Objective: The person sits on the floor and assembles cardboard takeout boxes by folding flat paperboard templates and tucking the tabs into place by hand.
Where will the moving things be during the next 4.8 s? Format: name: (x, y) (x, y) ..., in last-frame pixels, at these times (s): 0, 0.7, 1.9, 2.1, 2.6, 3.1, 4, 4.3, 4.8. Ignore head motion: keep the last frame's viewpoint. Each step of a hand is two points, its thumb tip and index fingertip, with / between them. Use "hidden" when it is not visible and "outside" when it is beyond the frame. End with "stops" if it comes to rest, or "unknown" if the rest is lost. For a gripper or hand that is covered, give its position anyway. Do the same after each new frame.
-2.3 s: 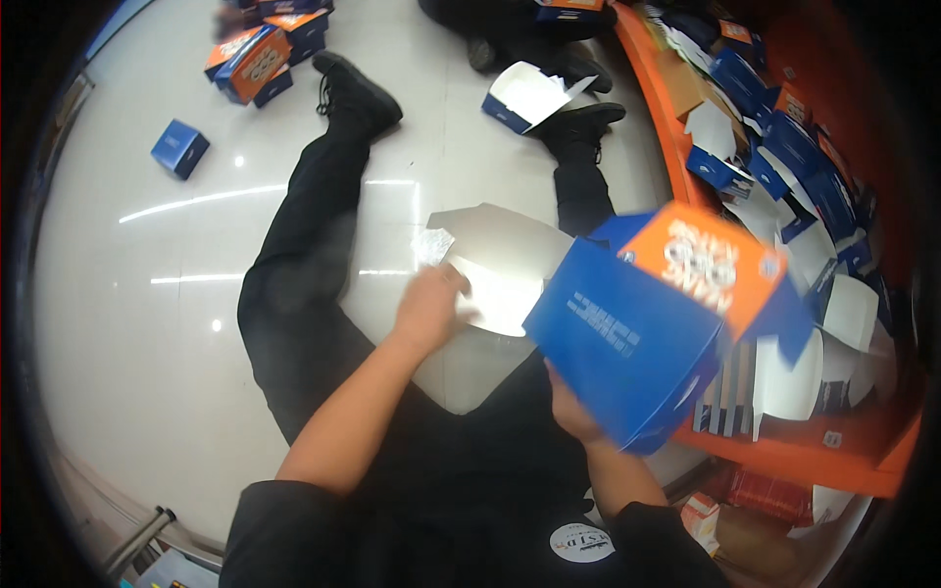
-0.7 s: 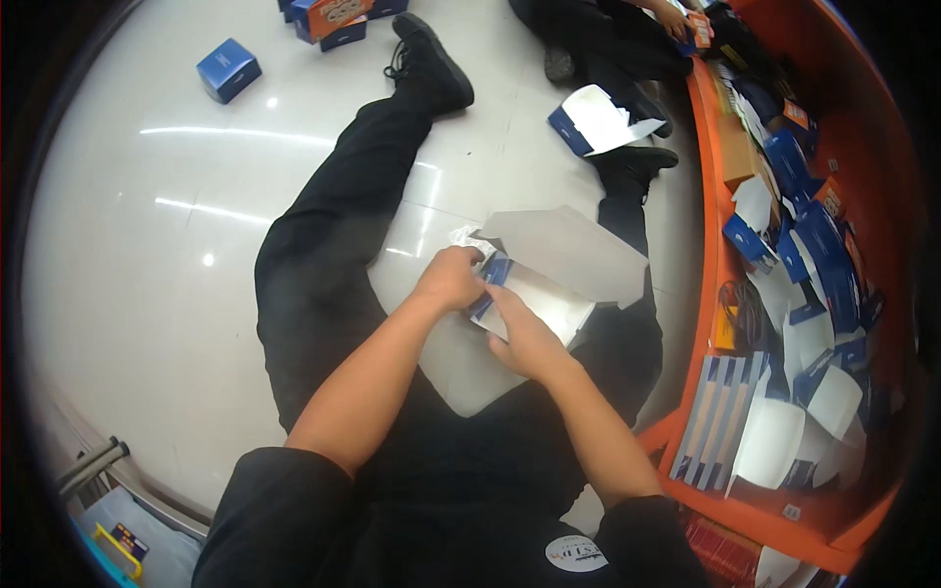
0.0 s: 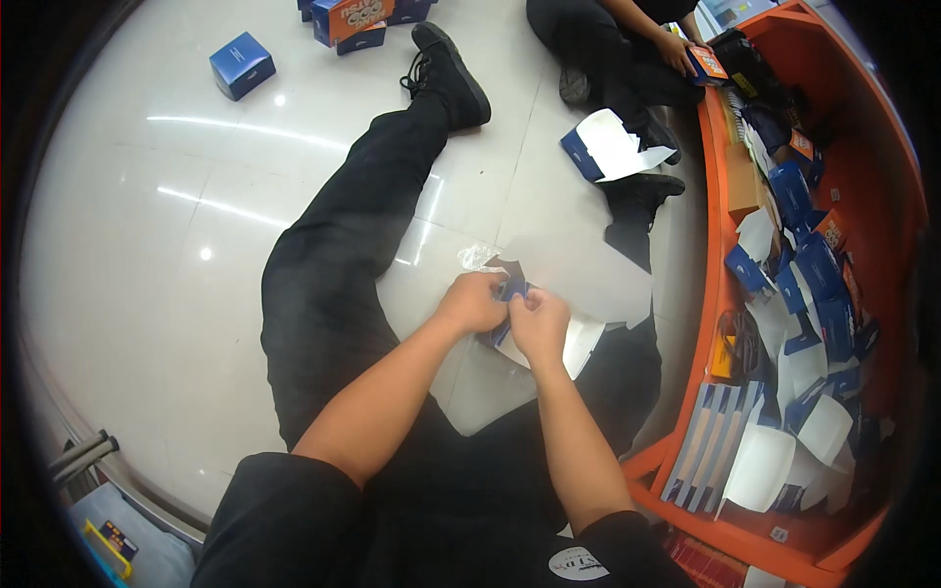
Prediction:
blue and orange takeout box: (497, 338) hidden hidden hidden hidden (485, 317) (497, 312) (516, 298) (640, 264)
blue and orange takeout box: (559, 312) (496, 307) (436, 270) (432, 281) (435, 271) (458, 241) (474, 243) (503, 236) (450, 260)
left hand: (506, 298)/(503, 273) (432, 287)/(441, 265) (498, 300)/(480, 302) (492, 304)/(477, 303) (499, 300)/(477, 289) (497, 274)/(492, 271) (519, 274)/(511, 280) (527, 257)/(518, 257) (507, 281)/(482, 274)
right hand: (516, 291)/(516, 296) (548, 345)/(564, 343) (491, 304)/(487, 305) (492, 304)/(484, 304) (466, 346)/(467, 351) (484, 322)/(497, 311) (504, 308)/(523, 284) (532, 299)/(540, 275) (630, 310)/(653, 308)

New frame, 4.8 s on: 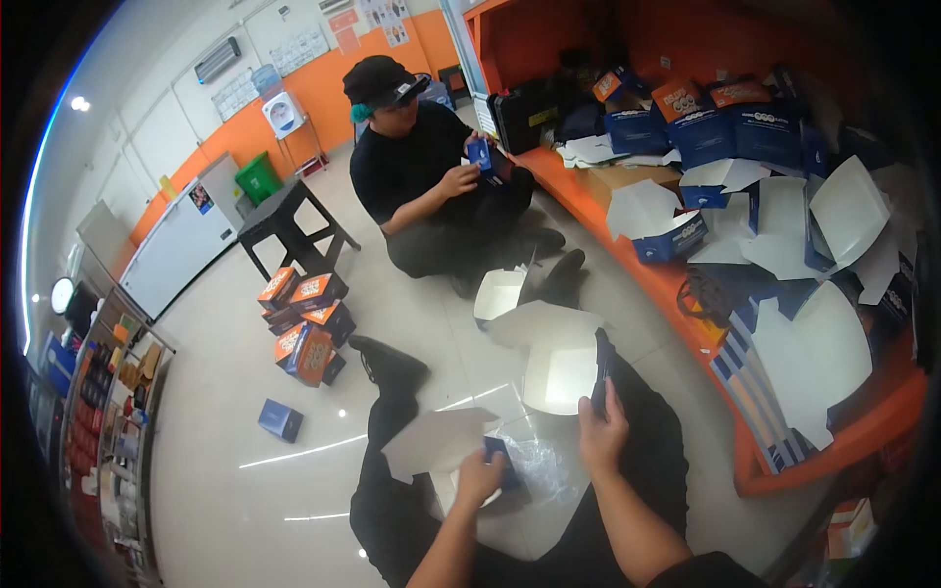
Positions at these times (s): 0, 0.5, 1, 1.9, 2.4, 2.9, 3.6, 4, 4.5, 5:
blue and orange takeout box: (559, 365) (458, 458) (483, 467) (454, 494) (529, 427) (528, 427) (490, 461) (496, 462) (492, 462) (501, 462)
blue and orange takeout box: (456, 463) (474, 478) (504, 502) (504, 502) (504, 502) (486, 476) (450, 480) (453, 432) (449, 433) (464, 431)
left hand: (499, 449)/(489, 455) (507, 462)/(498, 448) (480, 462)/(491, 452) (489, 477)/(488, 461) (522, 513)/(522, 502) (465, 494)/(456, 487) (466, 489)/(461, 481) (472, 487)/(467, 478) stops
right hand: (581, 397)/(605, 374) (519, 508)/(525, 487) (522, 492)/(519, 476) (508, 498)/(504, 478) (589, 403)/(582, 394) (539, 461)/(534, 450) (507, 485)/(494, 458) (491, 509)/(471, 498) (492, 512)/(472, 497) (498, 510)/(488, 499)

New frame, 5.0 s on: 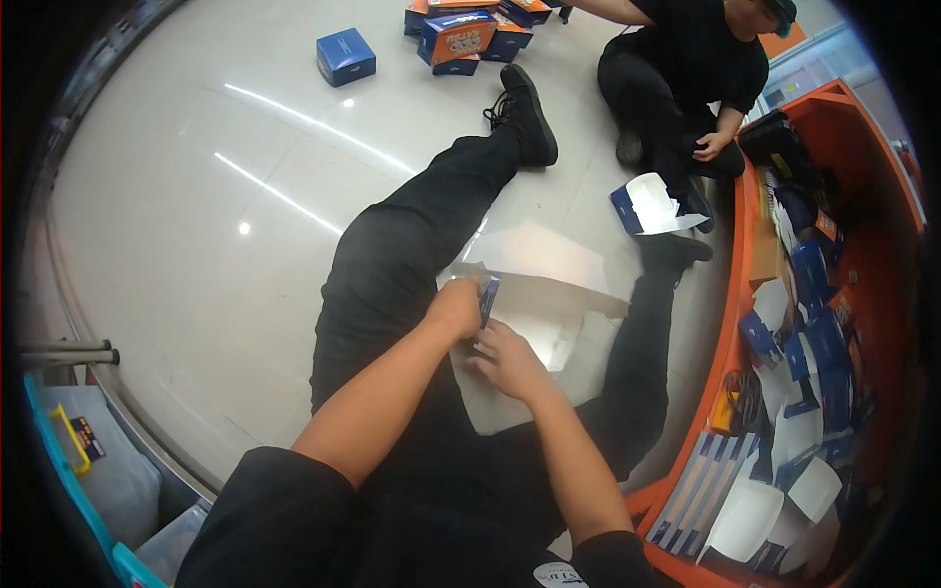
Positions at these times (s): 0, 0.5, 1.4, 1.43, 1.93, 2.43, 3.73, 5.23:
blue and orange takeout box: (537, 316) (542, 317) (522, 309) (527, 309) (522, 298) (573, 324) hidden (526, 308)
blue and orange takeout box: (532, 253) (542, 253) (551, 251) (557, 252) (547, 243) (601, 261) hidden (554, 250)
blue and orange takeout box: (744, 519) (744, 519) (744, 519) (744, 519) (736, 502) (734, 461) (568, 359) (605, 417)
left hand: (472, 304)/(474, 291) (482, 306)/(481, 295) (477, 278)/(470, 272) (476, 281)/(468, 271) (473, 304)/(463, 267) (543, 439)/(575, 358) (492, 388)/(498, 305) (482, 298)/(473, 284)
right hand: (479, 349)/(481, 329) (496, 290)/(499, 294) (560, 330)/(559, 327) (567, 335)/(568, 331) (749, 531)/(764, 531) (726, 487)/(732, 465) (584, 433)/(614, 406) (557, 397)/(559, 387)

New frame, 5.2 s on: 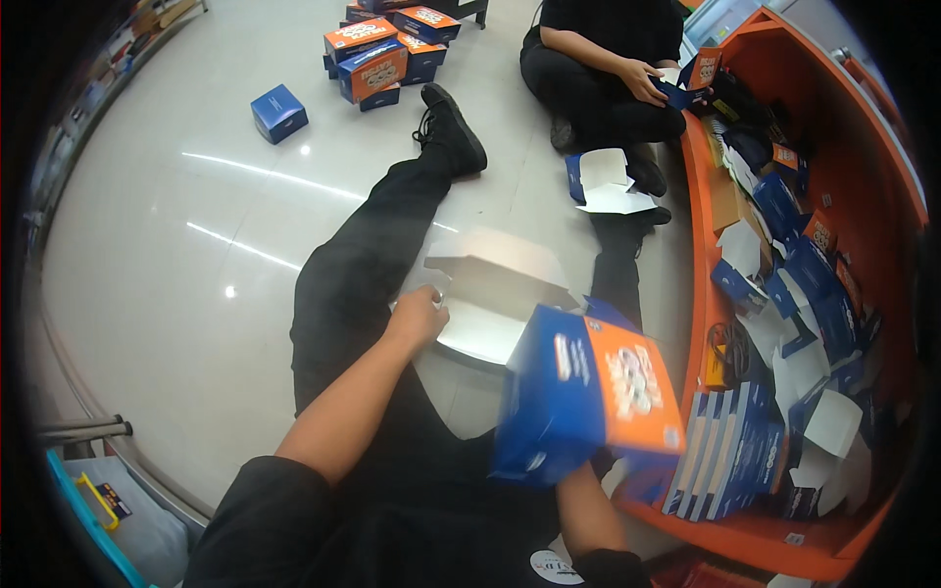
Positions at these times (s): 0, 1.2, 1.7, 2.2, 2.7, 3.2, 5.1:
blue and orange takeout box: (488, 309) (503, 245) (495, 248) (490, 245) (500, 250) hidden hidden
blue and orange takeout box: (581, 397) (507, 309) (497, 313) (506, 312) (519, 320) (509, 318) (497, 310)
blue and orange takeout box: (832, 423) (832, 423) (832, 423) (832, 423) (832, 423) (832, 423) (649, 322)
left hand: (442, 307)/(432, 296) (443, 307)/(440, 294) (441, 310)/(441, 295) (453, 296)/(447, 280) (461, 289)/(458, 286) (468, 289)/(463, 278) (468, 314)/(469, 282)
right hand: (528, 387)/(527, 376) (451, 343)/(449, 330) (471, 314)/(459, 293) (478, 287)/(469, 277) (494, 290)/(484, 282) (497, 313)/(486, 300) (695, 384)/(696, 375)

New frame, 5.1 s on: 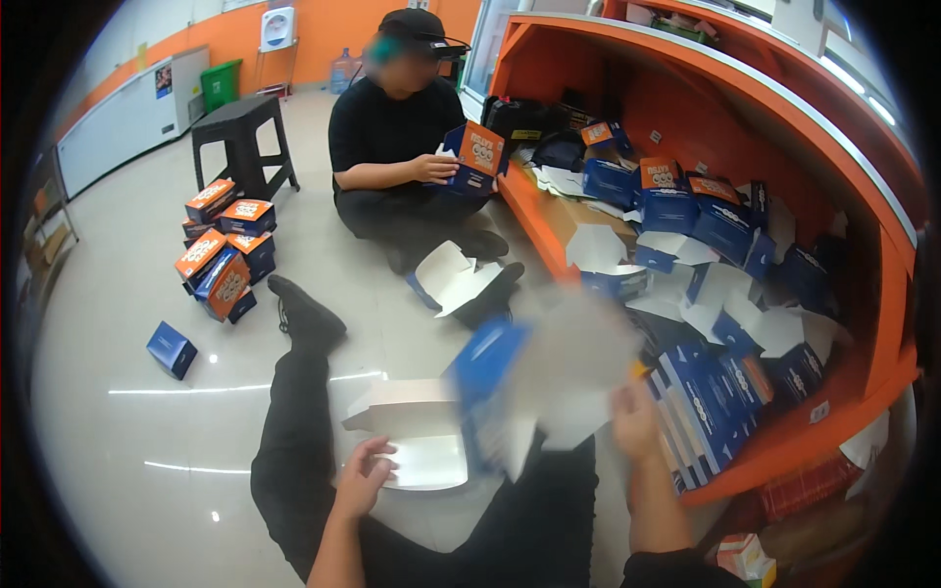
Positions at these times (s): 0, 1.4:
blue and orange takeout box: (537, 375) (535, 444)
right hand: (608, 393)/(605, 385) (525, 464)/(523, 449)

